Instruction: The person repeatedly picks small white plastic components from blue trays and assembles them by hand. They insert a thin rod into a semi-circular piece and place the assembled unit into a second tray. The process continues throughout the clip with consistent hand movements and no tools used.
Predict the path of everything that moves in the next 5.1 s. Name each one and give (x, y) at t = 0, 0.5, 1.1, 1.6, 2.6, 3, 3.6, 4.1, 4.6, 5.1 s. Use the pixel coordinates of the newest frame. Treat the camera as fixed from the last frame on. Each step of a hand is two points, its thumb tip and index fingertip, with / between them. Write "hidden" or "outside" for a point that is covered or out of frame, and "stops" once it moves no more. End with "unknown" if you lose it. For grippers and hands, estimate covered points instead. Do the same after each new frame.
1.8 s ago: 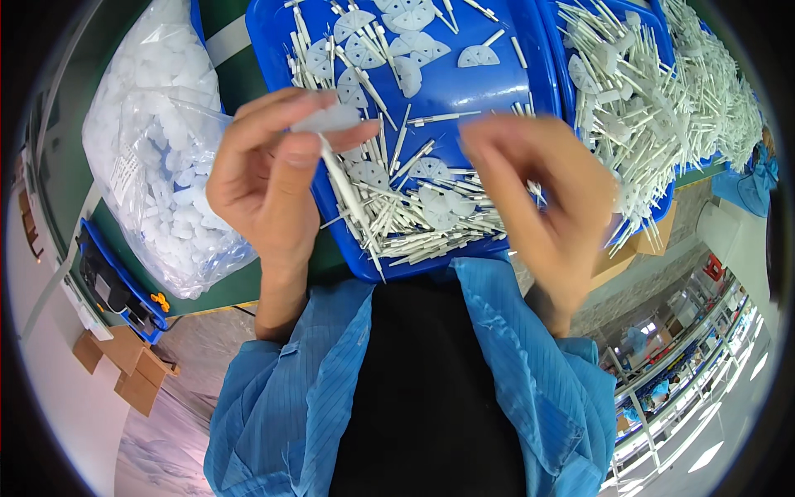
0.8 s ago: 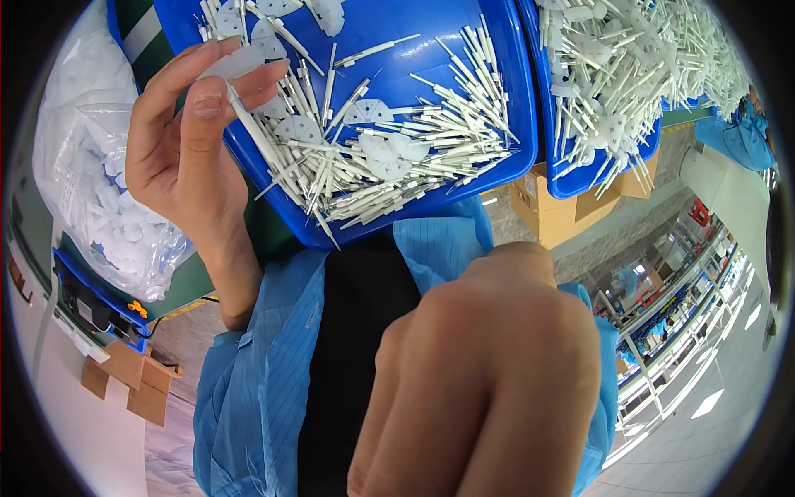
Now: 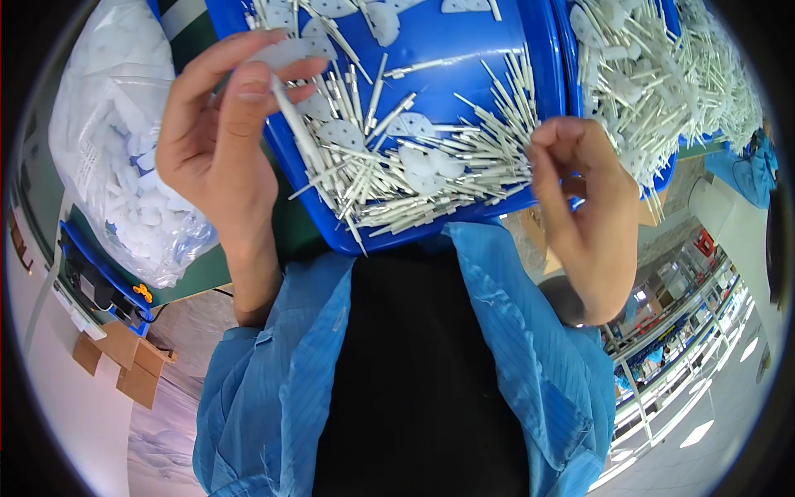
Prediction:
white semicircular plastic piece with rod attached: (283, 53) (304, 55) (336, 56) (330, 55) (355, 65) (367, 68) (386, 112) (417, 125) (421, 137) (363, 93)
thin white rod with metal tip: hidden (437, 100) (492, 77) (408, 118) (404, 102) (425, 123) (399, 140) (398, 144) (397, 149) (396, 155)
left hand: (246, 73)/(251, 31) (252, 66)/(283, 32) (294, 69)/(315, 39) (263, 74)/(302, 37) (321, 90)/(313, 52) (345, 102)/(327, 60) (379, 161)/(342, 109) (419, 173)/(396, 114) (423, 183)/(380, 136) (347, 125)/(279, 22)
right hand: (531, 162)/(537, 146) (473, 130)/(487, 111) (484, 102)/(504, 85) (358, 130)/(412, 71) (399, 130)/(403, 126) (400, 134)/(410, 119) (368, 155)/(385, 119) (429, 172)/(428, 128) (516, 90)/(488, 66) (498, 119)/(470, 90)

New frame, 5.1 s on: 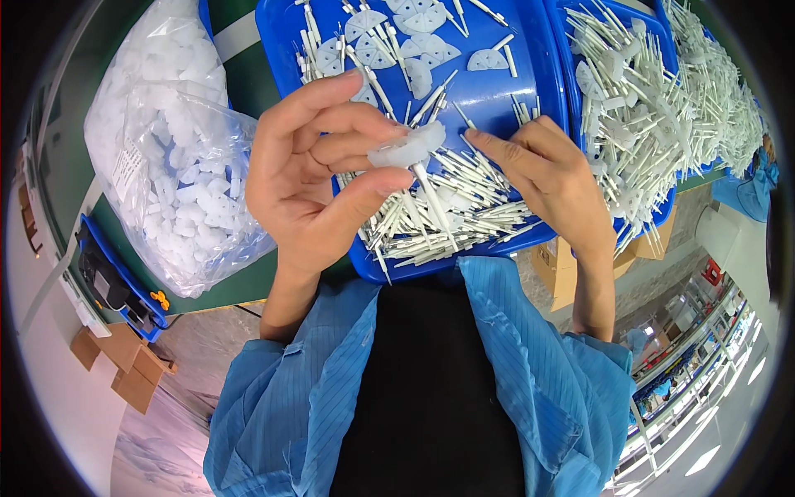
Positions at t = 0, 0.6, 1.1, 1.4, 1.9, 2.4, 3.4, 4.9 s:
white semicircular plastic piece with rod attached: (407, 147) (398, 120) (435, 158) (425, 164) (405, 118) (418, 134) (415, 150) (708, 190)
thin white rod with metal tip: (431, 199) (408, 180) (412, 180) (415, 181) (419, 182) (414, 191) (435, 205) hidden
thin white rod with metal tip: (468, 123) (503, 129) (493, 159) (498, 142) (440, 157) (440, 171) (448, 161) hidden
left hand: (393, 172)/(340, 76) (375, 144)/(375, 90) (428, 183)/(421, 175) (418, 177)/(404, 137) (378, 141)/(383, 108) (389, 147)/(394, 114) (413, 173)/(402, 138) (423, 140)/(402, 70)
right hand: (510, 166)/(488, 140) (491, 140)/(497, 117) (448, 171)/(452, 153) (461, 153)/(469, 147) (430, 177)/(441, 173) (437, 187)/(438, 185) (439, 184)/(441, 169) (729, 209)/(719, 178)

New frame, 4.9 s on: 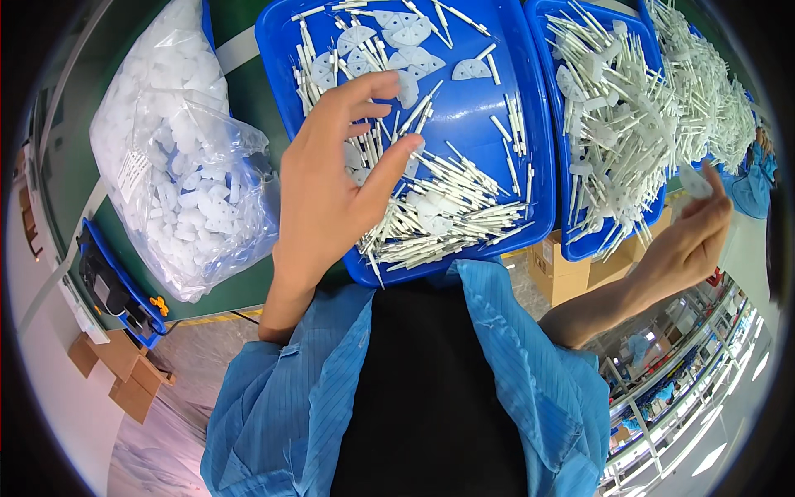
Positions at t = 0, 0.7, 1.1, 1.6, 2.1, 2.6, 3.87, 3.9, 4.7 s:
white semicircular plastic piece: (406, 88) (395, 117) (400, 117) (391, 127) (403, 143) (381, 136) (381, 161) (381, 164) (402, 184)
thin white rod with metal tip: hidden (535, 178) (434, 157) (412, 158) (488, 145) (432, 162) (398, 176) (397, 179) hidden
left hand: (410, 146)/(389, 80) (389, 121)/(389, 91) (371, 128)/(390, 101) (381, 149)/(375, 118) (378, 149)/(375, 141) (379, 156)/(371, 101) (375, 174)/(357, 154) (373, 176)/(355, 155) (410, 210)/(379, 165)
right hand: (716, 197)/(705, 168) (497, 166)/(514, 161) (425, 187)/(424, 159) (411, 180)/(411, 154) (447, 168)/(441, 151) (410, 180)/(413, 153) (401, 201)/(397, 191) (400, 210)/(395, 201) (396, 215)/(399, 183)

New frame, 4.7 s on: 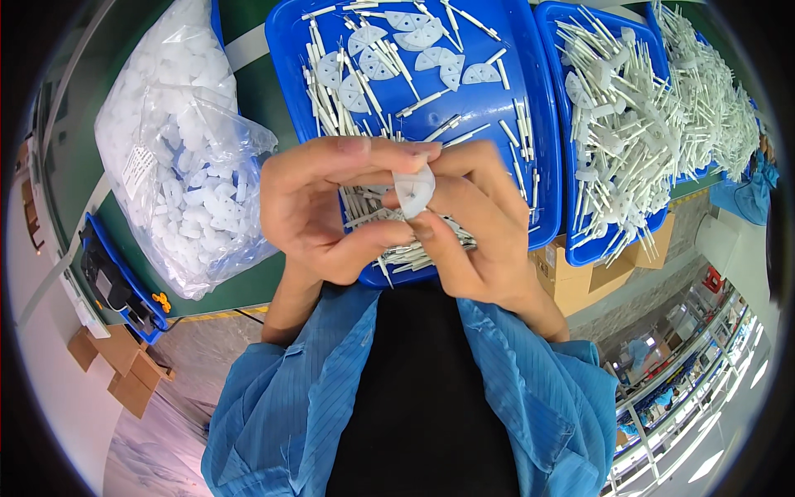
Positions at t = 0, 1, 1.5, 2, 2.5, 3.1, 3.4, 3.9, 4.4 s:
white semicircular plastic piece: (414, 189) (424, 189) (420, 179) (422, 172) (414, 168) (363, 144) (361, 127) (381, 130) (392, 136)
thin white rod with metal tip: hidden hidden hidden hidden hidden (374, 195) (364, 187) (400, 197) (392, 198)
thin white rod with metal tip: hidden hidden hidden hidden hidden (428, 121) (423, 173) (415, 152) (421, 164)
left hand: (420, 214)/(393, 170) (433, 213)/(400, 222) (413, 209)/(378, 224) (416, 196)/(385, 218) (407, 195)/(416, 214) (362, 177)/(342, 139) (328, 144)/(328, 114) (360, 151)/(339, 123) (368, 155)/(353, 131)
right hand: (406, 218)/(409, 186) (433, 195)/(424, 200) (420, 221)/(412, 199) (431, 204)/(411, 194) (431, 187)/(413, 198) (433, 125)/(450, 116) (427, 173)/(419, 149) (403, 168)/(415, 153) (426, 176)/(414, 179)

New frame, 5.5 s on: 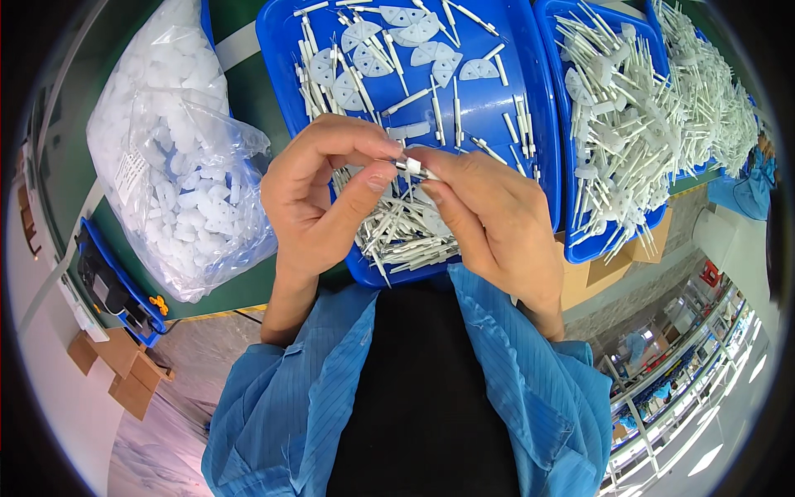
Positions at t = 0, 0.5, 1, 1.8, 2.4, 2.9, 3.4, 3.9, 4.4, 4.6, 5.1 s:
white semicircular plastic piece: (407, 130) (407, 130) (416, 140) (408, 141) (394, 166) (385, 180) (414, 219) (424, 194) (400, 199) (377, 149) (383, 139)
thin white rod with metal tip: hidden hidden (404, 206) (408, 203) (399, 227) (390, 253) hidden hidden hidden (365, 218) (361, 212)
thin white rod with metal tip: (416, 169) (507, 156) (430, 168) (445, 193) (416, 178) (404, 190) (411, 210) (419, 231) (426, 253) (392, 225) (381, 212)
thin white rod with metal tip: (437, 112) (437, 112) (437, 112) (437, 112) (437, 112) (437, 112) (437, 112) (437, 112) (437, 112) (444, 115) (464, 124)
left hand: (385, 170)/(385, 145) (403, 149)/(407, 119) (398, 158)/(399, 124) (389, 163)/(379, 135) (400, 205)/(363, 156) (379, 214)/(350, 167) (422, 263)/(408, 194) (418, 233)/(398, 186) (389, 230)/(367, 179) (350, 167)/(345, 130) (348, 150)/(353, 120)
right hand: (430, 192)/(426, 158) (492, 175)/(486, 152) (423, 186)/(437, 166) (421, 196)/(435, 184) (409, 203)/(408, 178) (395, 223)/(392, 214) (395, 241)/(409, 210) (418, 221)/(425, 194) (473, 149)/(451, 126) (458, 148)/(450, 126) (489, 146)/(489, 85)

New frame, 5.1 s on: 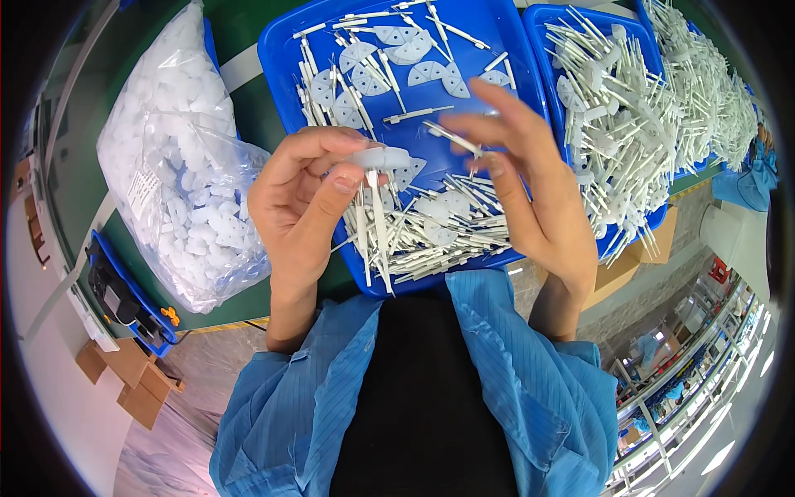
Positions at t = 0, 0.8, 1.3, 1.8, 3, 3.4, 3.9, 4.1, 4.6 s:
white semicircular plastic piece: (379, 158) (378, 145) (401, 165) (384, 181) (418, 212) (407, 211) (409, 193) (507, 201) hidden
thin white rod with metal tip: (361, 226) (364, 207) (397, 214) hidden hidden hidden hidden hidden hidden
thin white rod with metal tip: (380, 226) (380, 198) (404, 219) (406, 237) hidden hidden hidden hidden hidden
thin white rod with metal tip: (455, 139) (447, 194) (426, 180) (410, 192) hidden hidden hidden hidden hidden
left hand: (347, 169)/(351, 140) (347, 161)/(351, 131) (383, 189)/(376, 153) (385, 206)/(357, 168) (422, 239)/(412, 182) (418, 232)/(408, 180) (417, 208)/(405, 196) (424, 228)/(382, 184) (443, 222)/(446, 193)
right hand: (482, 158)/(477, 100) (447, 196)/(448, 191) (414, 200)/(426, 189) (404, 212)/(415, 200) (416, 224)/(417, 197) (418, 220)/(411, 193) (415, 203)/(397, 188) (557, 188)/(506, 170) (586, 186)/(580, 172)

